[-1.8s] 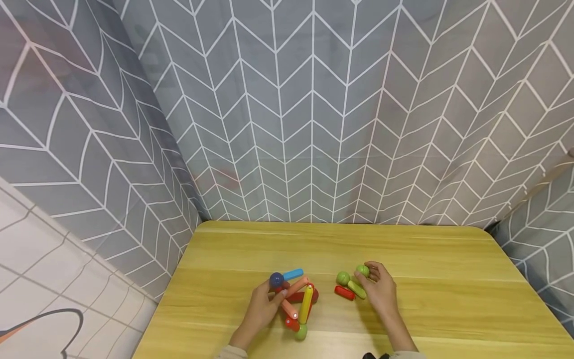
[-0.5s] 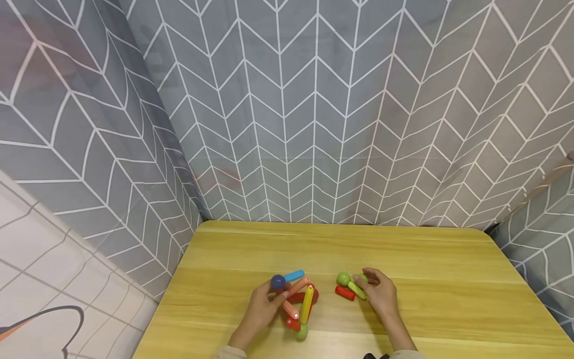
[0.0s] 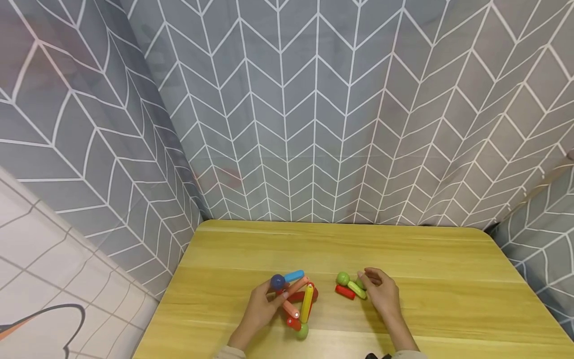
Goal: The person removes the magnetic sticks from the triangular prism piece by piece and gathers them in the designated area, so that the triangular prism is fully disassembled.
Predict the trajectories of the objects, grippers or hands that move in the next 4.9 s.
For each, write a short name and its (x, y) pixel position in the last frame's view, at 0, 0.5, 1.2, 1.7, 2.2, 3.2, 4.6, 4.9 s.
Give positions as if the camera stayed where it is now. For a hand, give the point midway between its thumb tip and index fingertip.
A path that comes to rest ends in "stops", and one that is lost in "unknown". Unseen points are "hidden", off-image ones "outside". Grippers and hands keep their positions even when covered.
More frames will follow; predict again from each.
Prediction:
short blue magnetic stick: (294, 276) (294, 276) (294, 276) (293, 275) (294, 277) (295, 281) (310, 264) (322, 261)
right hand: (361, 273) (346, 261) (297, 269) (284, 279) (284, 280) (280, 285) (300, 264) (315, 259)

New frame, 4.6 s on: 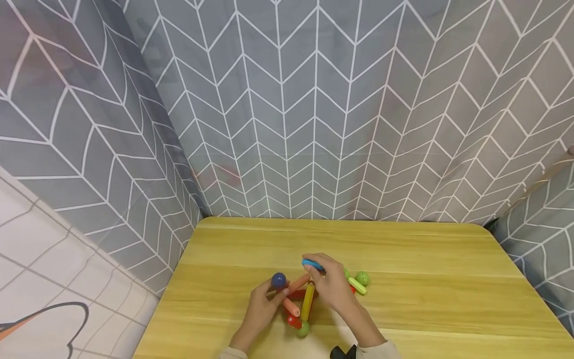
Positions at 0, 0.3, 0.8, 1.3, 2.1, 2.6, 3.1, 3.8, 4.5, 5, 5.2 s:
short blue magnetic stick: (312, 264) (324, 260) (343, 273) (344, 293) (343, 298) (344, 296) (342, 294) stops
long yellow magnetic stick: (308, 302) (308, 302) (308, 302) (308, 302) (308, 302) (307, 303) (309, 305) (311, 297) (316, 278) (317, 285) (317, 285)
red magnetic triangle frame with green balls: (296, 305) (296, 304) (297, 304) (296, 306) (296, 304) (297, 305) (300, 306) (302, 302) (297, 295) (313, 276) (313, 276)
left hand: (287, 288) (287, 287) (288, 287) (286, 289) (286, 289) (285, 295) (285, 304) (290, 304) (292, 301) stops
right hand: (301, 264) (317, 259) (338, 272) (340, 295) (341, 302) (342, 300) (344, 295) (313, 281) (276, 293) stops

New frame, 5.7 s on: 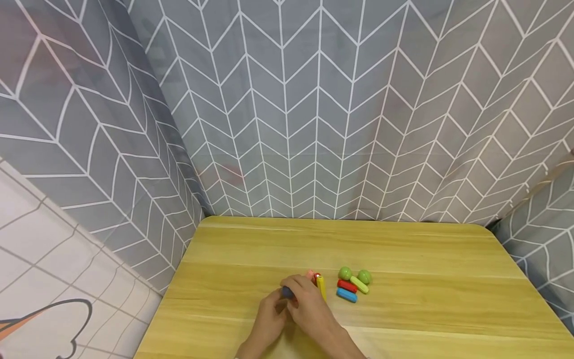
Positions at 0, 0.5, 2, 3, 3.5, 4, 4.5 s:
dark blue magnetic ball: (288, 291) (290, 285) (363, 286) (365, 301) stops
long pink magnetic stick: (309, 274) (309, 274) (309, 274) (309, 274) (309, 274) (309, 274) (302, 287)
red magnetic triangle frame with green balls: (317, 277) (317, 276) (310, 300) stops
right hand: (284, 295) (284, 290) (357, 283) (359, 302) (358, 302) (350, 291) (323, 297)

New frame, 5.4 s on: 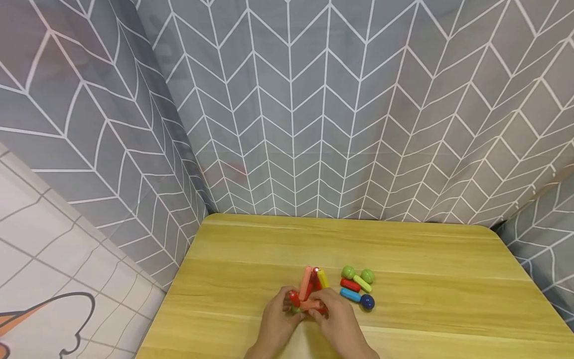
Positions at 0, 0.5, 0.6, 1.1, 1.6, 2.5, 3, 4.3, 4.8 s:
long pink magnetic stick: (310, 305) (311, 316) (312, 318) (313, 324) (314, 325) (315, 331) (326, 341) (357, 318) (356, 317)
left hand: (302, 304) (301, 305) (301, 305) (301, 307) (301, 307) (299, 306) (295, 304) (293, 301) (293, 296)
right hand: (307, 309) (305, 320) (305, 322) (307, 331) (309, 328) (308, 334) (319, 341) (355, 322) (353, 321)

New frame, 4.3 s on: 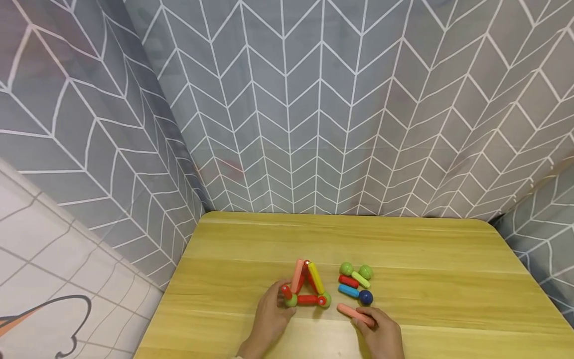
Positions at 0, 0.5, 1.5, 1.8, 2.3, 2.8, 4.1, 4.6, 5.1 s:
long yellow magnetic stick: (317, 278) (317, 283) (315, 295) (314, 296) (322, 300) (336, 315) (338, 328) (340, 327) (344, 326)
right hand: (353, 318) (352, 317) (311, 284) (309, 286) (319, 290) (325, 316) (324, 328) (327, 327) (335, 325)

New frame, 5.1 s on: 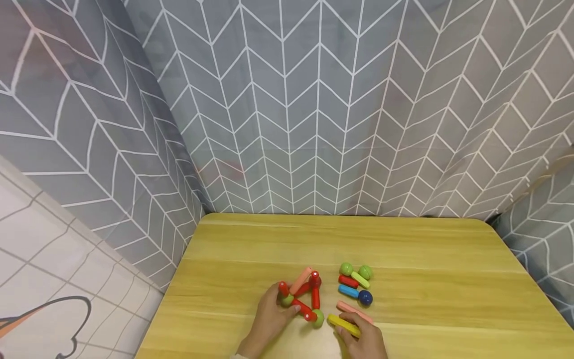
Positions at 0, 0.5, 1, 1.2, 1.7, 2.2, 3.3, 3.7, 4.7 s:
long yellow magnetic stick: (344, 325) (352, 323) (352, 321) (352, 320) (351, 318) (351, 316) (354, 330) (354, 335) (354, 335)
long pink magnetic stick: (300, 280) (300, 280) (300, 280) (300, 280) (300, 280) (301, 281) (313, 292) (314, 291) (319, 295)
red magnetic triangle frame with green balls: (305, 298) (305, 298) (305, 297) (305, 297) (306, 299) (305, 299) (310, 317) (311, 323) (311, 324)
left hand: (294, 299) (294, 298) (295, 292) (294, 293) (293, 292) (295, 295) (304, 305) (306, 310) (305, 311)
right hand: (335, 324) (345, 324) (346, 325) (347, 324) (347, 321) (345, 314) (319, 291) (321, 285) (311, 298)

